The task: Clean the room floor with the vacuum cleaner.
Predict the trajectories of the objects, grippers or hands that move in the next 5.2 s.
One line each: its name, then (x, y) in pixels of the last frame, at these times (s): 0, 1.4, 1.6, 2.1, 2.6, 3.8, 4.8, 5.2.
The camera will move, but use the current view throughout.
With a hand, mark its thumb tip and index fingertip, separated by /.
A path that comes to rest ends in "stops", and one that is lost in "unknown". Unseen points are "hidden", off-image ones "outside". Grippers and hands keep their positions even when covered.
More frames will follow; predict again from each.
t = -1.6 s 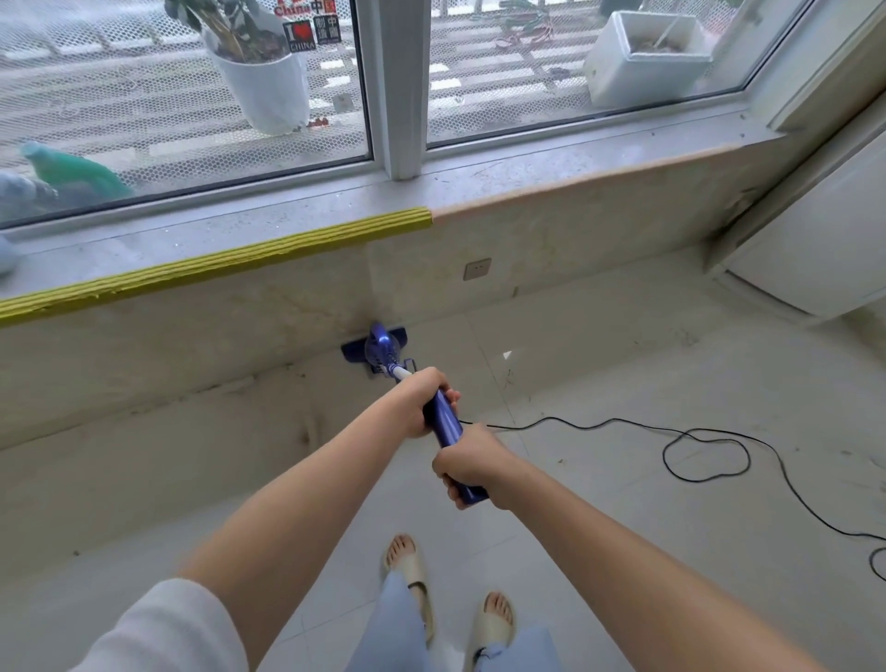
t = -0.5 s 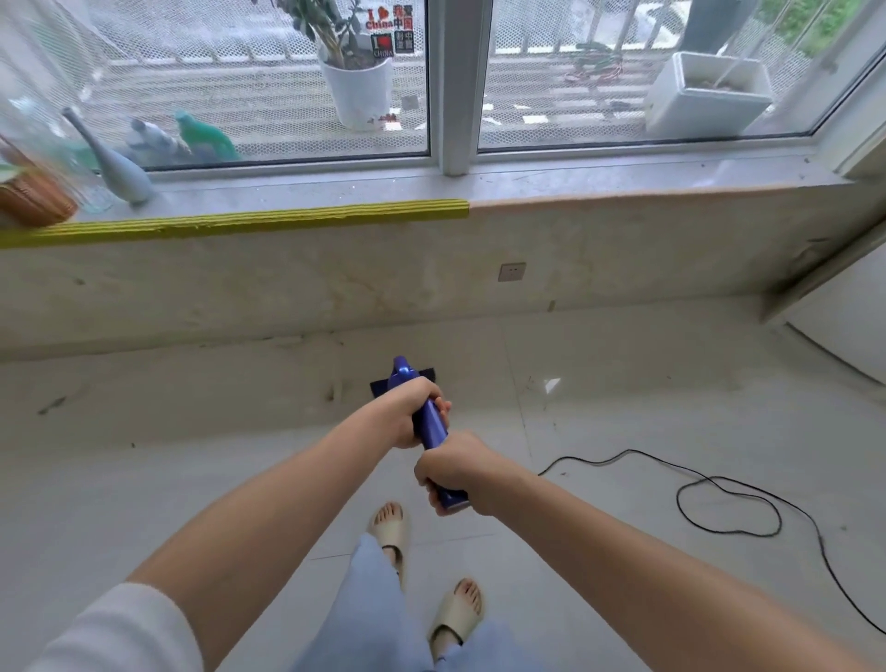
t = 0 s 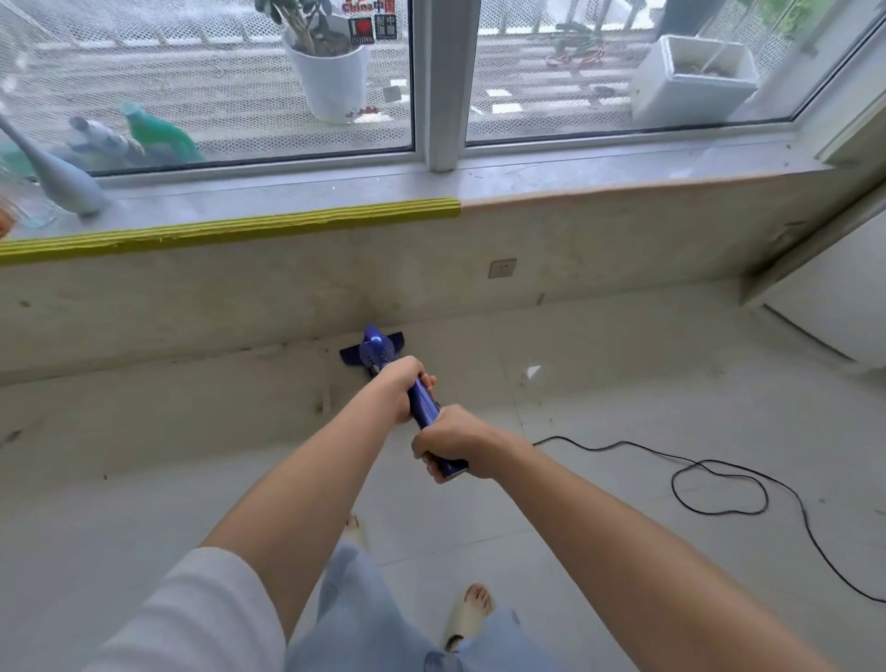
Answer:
blue corded stick vacuum cleaner: (421, 400) (343, 400) (339, 408) (305, 381) (283, 355) (284, 393) (260, 391) (193, 452)
left hand: (422, 383)/(429, 381) (360, 382)/(365, 382) (357, 390)/(361, 390) (325, 363)/(328, 363) (309, 339)/(308, 336) (312, 377)/(310, 374) (283, 372)/(284, 372) (224, 428)/(222, 426)
right hand: (421, 454)/(423, 439) (334, 456)/(329, 442) (328, 465)/(332, 447) (294, 431)/(293, 414) (266, 398)/(269, 385) (264, 446)/(274, 427) (234, 443)/(244, 425) (174, 519)/(179, 491)

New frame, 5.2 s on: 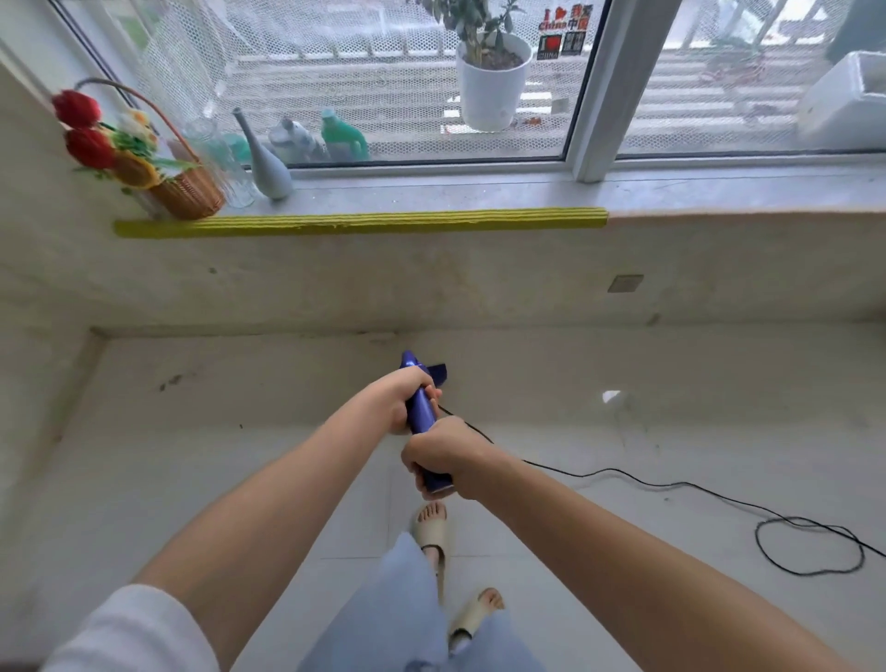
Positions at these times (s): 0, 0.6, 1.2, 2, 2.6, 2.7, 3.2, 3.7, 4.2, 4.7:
blue corded stick vacuum cleaner: (419, 410) (366, 357) (342, 340) (331, 358) (329, 344) (332, 345) (382, 350) (373, 339) (352, 336) (343, 338)
left hand: (432, 395)/(436, 392) (385, 347)/(386, 343) (364, 331)/(363, 327) (353, 347)/(350, 340) (350, 334)/(349, 329) (353, 336)/(352, 332) (393, 334)/(401, 334) (390, 328)/(389, 325) (371, 329)/(370, 326) (364, 327)/(365, 324)
right hand: (418, 463)/(415, 441) (347, 397)/(343, 383) (322, 377)/(321, 362) (308, 396)/(315, 384) (307, 383)/(314, 371) (314, 383)/(318, 371) (353, 383)/(355, 369) (351, 375)/(352, 364) (330, 373)/(332, 361) (316, 371)/(322, 359)

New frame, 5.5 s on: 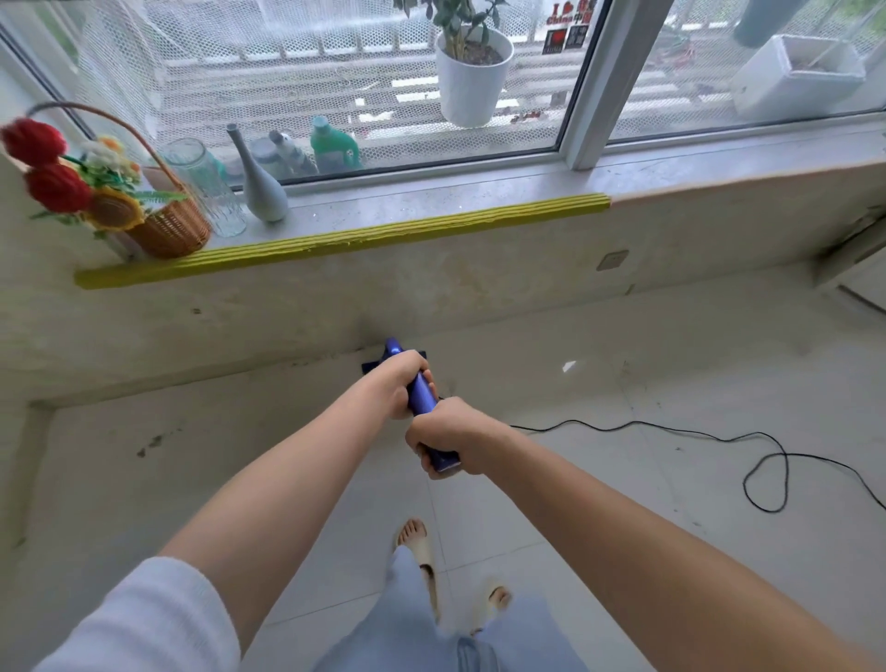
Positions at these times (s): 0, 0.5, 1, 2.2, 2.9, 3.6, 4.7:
blue corded stick vacuum cleaner: (419, 394) (416, 480) (351, 442) (306, 421) (298, 418) (309, 409) (308, 381)
left hand: (425, 379)/(424, 373) (423, 453)/(423, 448) (368, 419)/(364, 414) (323, 402)/(318, 396) (324, 399)/(313, 395) (327, 391)/(320, 387) (329, 367)/(320, 359)
right hand: (423, 444)/(417, 427) (427, 546)/(419, 522) (337, 504)/(336, 489) (294, 474)/(291, 461) (283, 474)/(284, 456) (295, 459)/(303, 444) (295, 426)/(301, 415)

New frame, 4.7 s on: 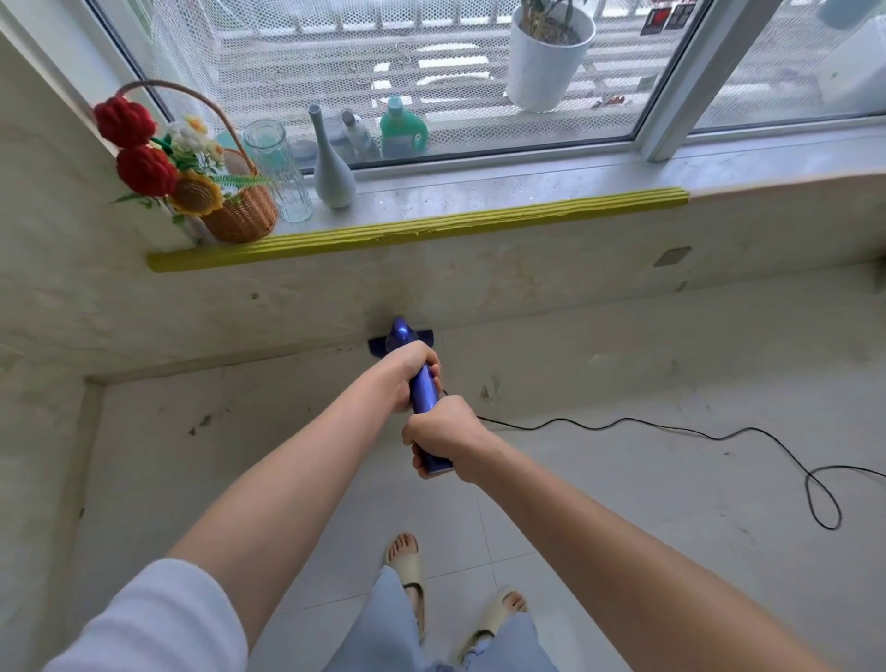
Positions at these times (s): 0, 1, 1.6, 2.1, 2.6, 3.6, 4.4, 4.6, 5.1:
blue corded stick vacuum cleaner: (422, 388) (421, 469) (329, 440) (231, 431) (218, 432) (230, 436) (251, 418) (243, 421) (238, 426)
left hand: (436, 373)/(432, 365) (424, 440)/(423, 442) (345, 417)/(337, 420) (267, 404)/(253, 402) (254, 407)/(239, 404) (269, 414)/(250, 413) (284, 397)/(268, 400) (279, 400)/(252, 411) (267, 401)/(256, 399)
right hand: (417, 437)/(417, 424) (431, 535)/(427, 520) (321, 502)/(311, 481) (205, 488)/(204, 474) (190, 490)/(191, 476) (195, 500)/(197, 486) (233, 476)/(226, 464) (224, 482)/(217, 471) (211, 483)/(211, 469)

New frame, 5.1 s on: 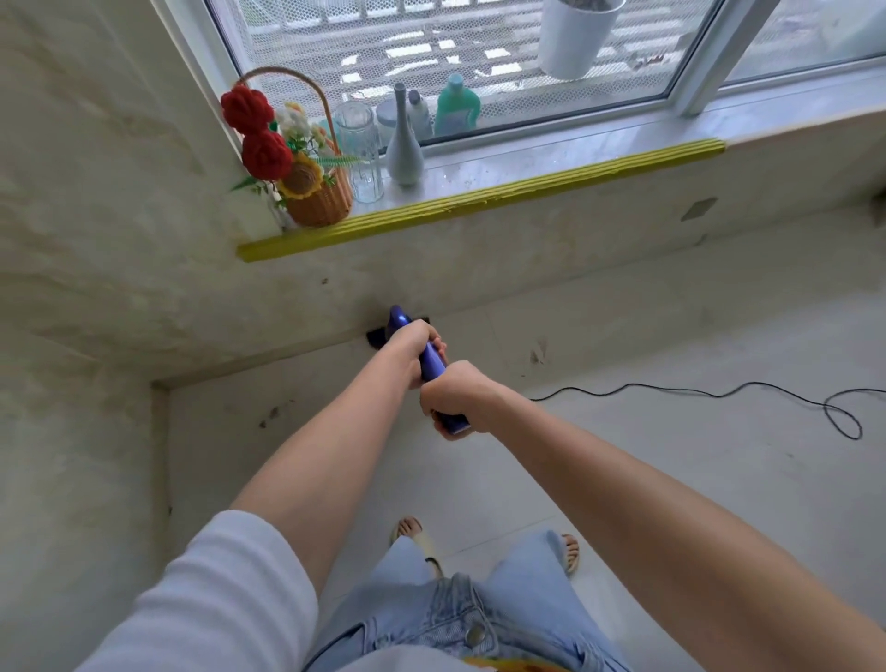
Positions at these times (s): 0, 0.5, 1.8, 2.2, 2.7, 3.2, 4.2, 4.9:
blue corded stick vacuum cleaner: (431, 363) (424, 362) (498, 448) (351, 441) (281, 403) (264, 407) (279, 381) (282, 389)
left hand: (435, 346)/(435, 341) (434, 345)/(436, 344) (494, 422)/(492, 426) (364, 415)/(361, 417) (307, 383)/(296, 386) (292, 378)/(283, 379) (302, 368)/(292, 364) (301, 381)/(292, 375)
right hand: (431, 408)/(427, 397) (422, 407)/(420, 394) (512, 508)/(516, 492) (341, 508)/(342, 491) (257, 464)/(259, 447) (243, 462)/(238, 446) (263, 434)/(264, 421) (270, 447)/(271, 427)

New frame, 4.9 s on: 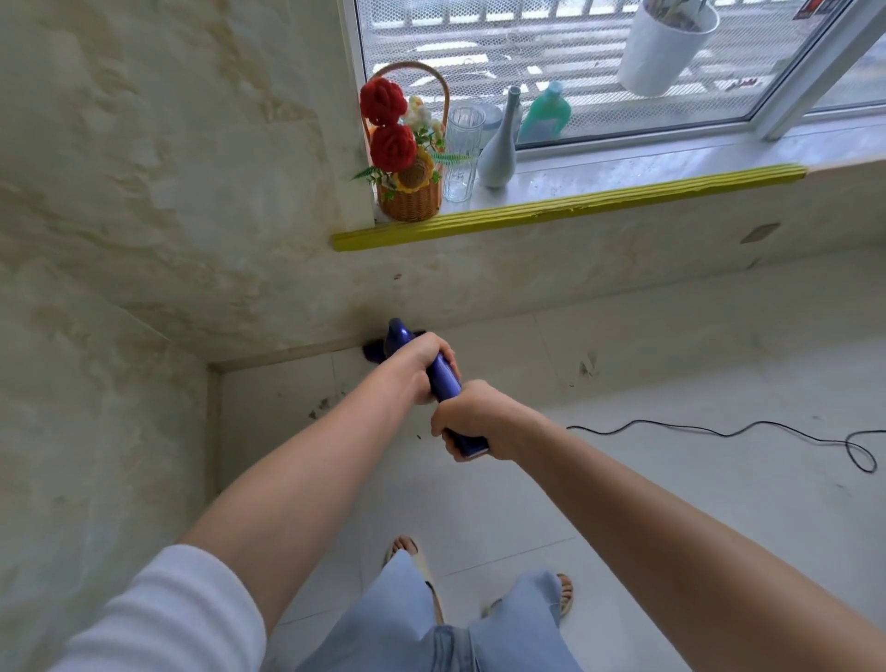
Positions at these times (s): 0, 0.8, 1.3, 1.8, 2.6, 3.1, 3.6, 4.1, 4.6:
blue corded stick vacuum cleaner: (443, 377) (534, 407) (495, 404) (463, 404) (440, 428) (391, 476) (299, 455) (285, 482) (303, 461)
left hand: (449, 371)/(452, 363) (520, 380)/(534, 380) (491, 384)/(496, 381) (466, 386)/(466, 381) (445, 404)/(445, 400) (400, 445)/(396, 445) (325, 424)/(329, 418) (314, 447)/(318, 443) (321, 429)/(323, 423)
right hand: (438, 433)/(440, 413) (525, 454)/(533, 437) (502, 454)/(495, 439) (464, 458)/(459, 441) (435, 485)/(435, 468) (386, 546)/(381, 522) (277, 518)/(282, 503) (272, 552)/(274, 533) (291, 525)/(293, 506)

